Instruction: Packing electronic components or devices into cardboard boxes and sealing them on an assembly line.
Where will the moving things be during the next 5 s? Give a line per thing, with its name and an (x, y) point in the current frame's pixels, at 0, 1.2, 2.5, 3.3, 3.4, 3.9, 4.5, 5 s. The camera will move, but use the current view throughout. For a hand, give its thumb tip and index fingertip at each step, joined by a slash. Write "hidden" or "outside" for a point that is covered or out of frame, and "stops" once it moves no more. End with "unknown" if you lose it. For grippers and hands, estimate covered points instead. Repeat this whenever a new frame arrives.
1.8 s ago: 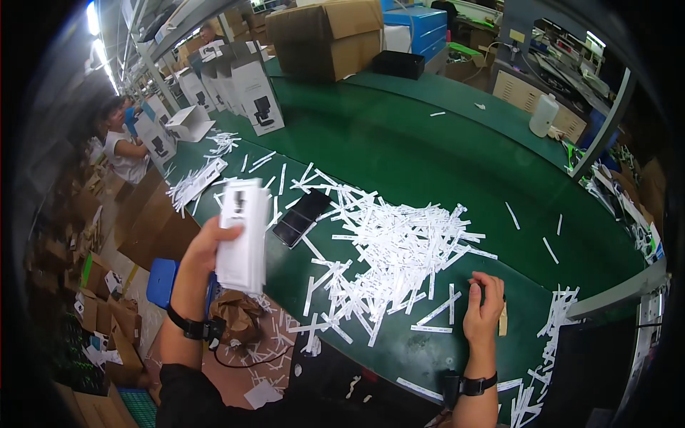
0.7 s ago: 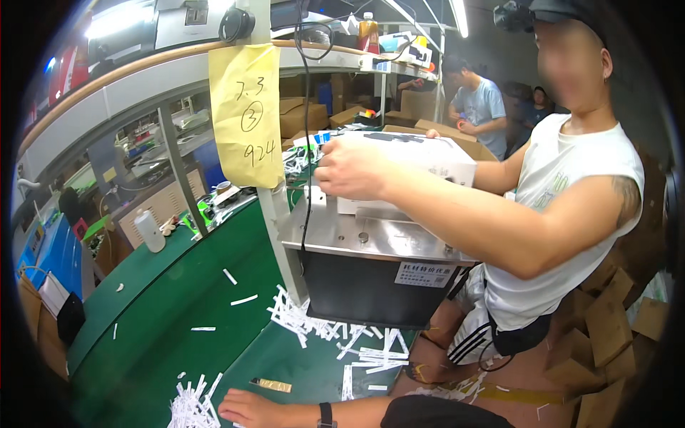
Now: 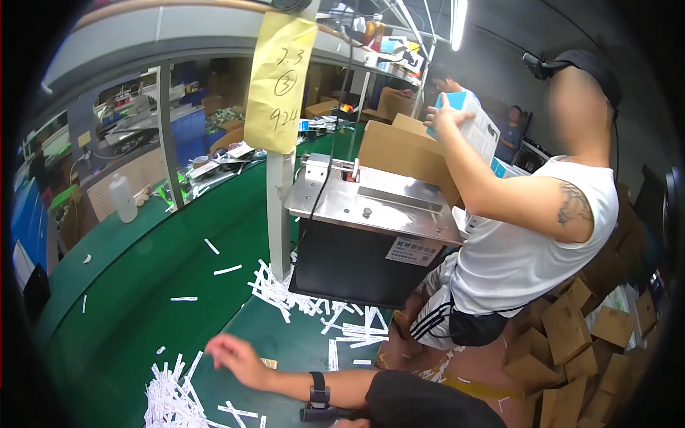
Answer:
left hand: outside/(368, 424) (189, 391)/(194, 374) (235, 396)/(208, 399) (240, 387)/(195, 369) (262, 384)/(198, 366) (244, 411)/(205, 395) (331, 420)/(331, 415) (331, 421)/(329, 416)
right hand: (214, 349)/(207, 350) (151, 216)/(135, 221) (112, 273)/(104, 259) (149, 218)/(150, 224) (143, 206)/(143, 206) (220, 348)/(216, 343) (212, 364)/(212, 361) (213, 379)/(210, 376)

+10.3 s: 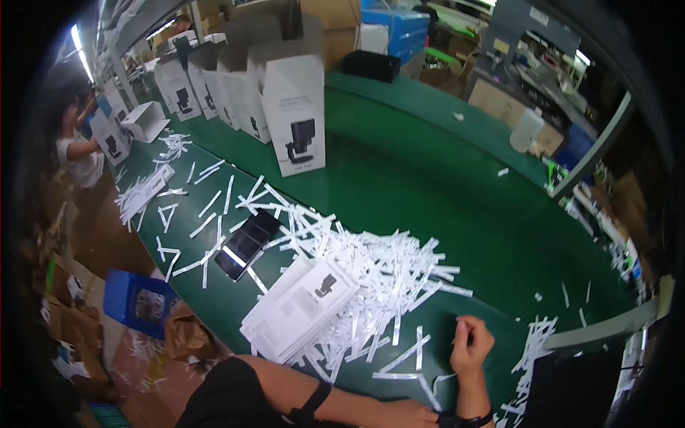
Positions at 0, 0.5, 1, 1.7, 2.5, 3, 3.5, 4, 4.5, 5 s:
stack of white instruction leaflets: (300, 308) (300, 308) (320, 302) (315, 310) (284, 313) stops
small yellowish blade tool: hidden hidden (475, 348) (474, 309) (284, 131) (416, 170) (509, 230) (523, 219) (507, 194) (519, 204)
white product box with blue lid: (294, 116) (294, 116) (294, 116) (294, 116) (328, 106) (400, 163) (437, 183) (449, 180) (451, 190) (458, 195)
single white instruction leaflet: hidden hidden hidden hidden (288, 256) (358, 64) hidden hidden hidden hidden
left hand: outside outside (315, 330)/(312, 284) (331, 317)/(302, 262) (278, 281)/(269, 264) (368, 79)/(354, 73) (436, 123)/(419, 71) (447, 227)/(465, 181) (456, 232)/(470, 190) (470, 232)/(479, 194)
right hand: (461, 323)/(459, 322) (465, 323)/(468, 322) (484, 348)/(496, 345) (472, 320)/(484, 320) (305, 137)/(306, 107) (433, 175)/(430, 164) (496, 213)/(517, 185) (508, 203)/(514, 193) (509, 187)/(510, 200) (501, 192)/(512, 210)

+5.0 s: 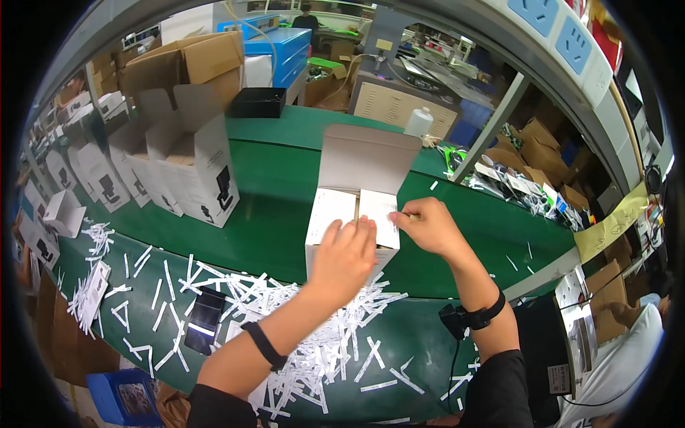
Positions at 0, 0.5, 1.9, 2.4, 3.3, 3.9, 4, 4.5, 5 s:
small yellowish blade tool: (409, 218) hidden hidden (447, 248) (444, 250) (468, 260) (462, 261) (468, 273) (464, 291)
white product box with blue lid: (352, 233) (350, 234) (369, 236) (396, 241) (403, 253) (406, 247) (408, 242) (414, 245) (423, 253)
white tape backing strips: (392, 221) (344, 199) (297, 195) hidden hidden hidden hidden hidden hidden
white tape backing strip: hidden hidden hidden (400, 222) (407, 243) hidden hidden hidden hidden
left hand: (372, 256)/(370, 225) (383, 254)/(386, 232) (406, 260)/(412, 239) (400, 208)/(367, 197) (410, 260)/(407, 220) (415, 247)/(413, 212) (418, 247)/(415, 215) (405, 245)/(424, 228) (419, 268)/(433, 245)
right hand: (390, 215)/(404, 223) (345, 198)/(358, 204) (312, 209)/(337, 208) (432, 260)/(427, 226) (433, 259)/(438, 247) (440, 274)/(458, 224) (435, 265)/(449, 225) (447, 261)/(449, 245) (438, 276)/(446, 269)

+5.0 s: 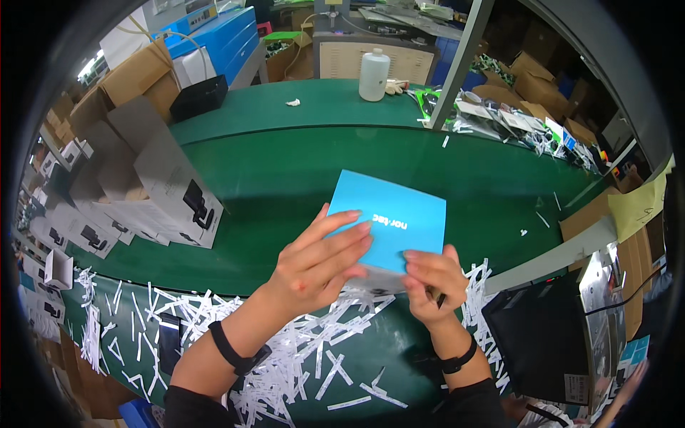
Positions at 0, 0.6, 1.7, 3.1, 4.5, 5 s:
small yellowish blade tool: (436, 295) (451, 283) (264, 209) (267, 246) (337, 176) hidden
white product box with blue lid: (385, 235) (306, 303) (405, 293) stops
white product box with blue lid: (173, 200) (173, 200) (283, 186) (274, 209) (313, 210) (330, 206)
single white instruction leaflet: hidden hidden (191, 355) (168, 165) hidden hidden
left hand: (362, 270)/(371, 239) (291, 370)/(280, 335) (177, 360)/(175, 351) (178, 190)/(149, 179) (289, 245)/(284, 204) (308, 242)/(302, 205)
right hand: (394, 277)/(404, 266) (417, 248)/(420, 231) (269, 211)/(260, 201) (287, 240)/(272, 231) (341, 175)/(358, 181) (314, 187)/(336, 192)

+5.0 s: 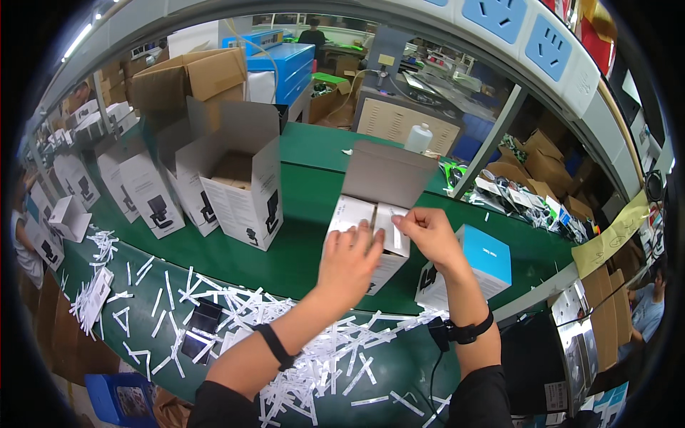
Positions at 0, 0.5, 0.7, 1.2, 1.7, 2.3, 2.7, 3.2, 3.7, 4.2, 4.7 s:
small yellowish blade tool: hidden hidden hidden hidden hidden (436, 240) (436, 250) (463, 270) (457, 276) hidden hidden
white product box with blue lid: (367, 243) (359, 245) (359, 245) (369, 246) (389, 246) (403, 256) (406, 256) (414, 255) (417, 256) stops
white tape backing strips: (397, 230) (352, 204) (363, 195) (358, 218) (291, 271) hidden hidden hidden hidden hidden hidden
white tape backing strip: hidden hidden hidden hidden hidden (404, 246) (401, 245) (417, 355) stops
left hand: (375, 260)/(380, 232) (386, 260)/(388, 241) (389, 259)/(392, 241) (398, 263)/(403, 244) (419, 253)/(407, 230) (398, 251)/(389, 221) (402, 254)/(393, 223) (407, 250)/(404, 218) (402, 254)/(411, 230) (406, 271)/(416, 257) (409, 259)/(419, 252)
right hand: (392, 222)/(402, 229) (353, 210)/(366, 213) (363, 203)/(376, 206) (356, 217)/(373, 220) (435, 191)/(443, 191) (421, 242)/(426, 236) (426, 259)/(432, 249) (437, 278)/(447, 244) (435, 261)/(442, 244) (423, 283)/(432, 264) (433, 266)/(436, 260)

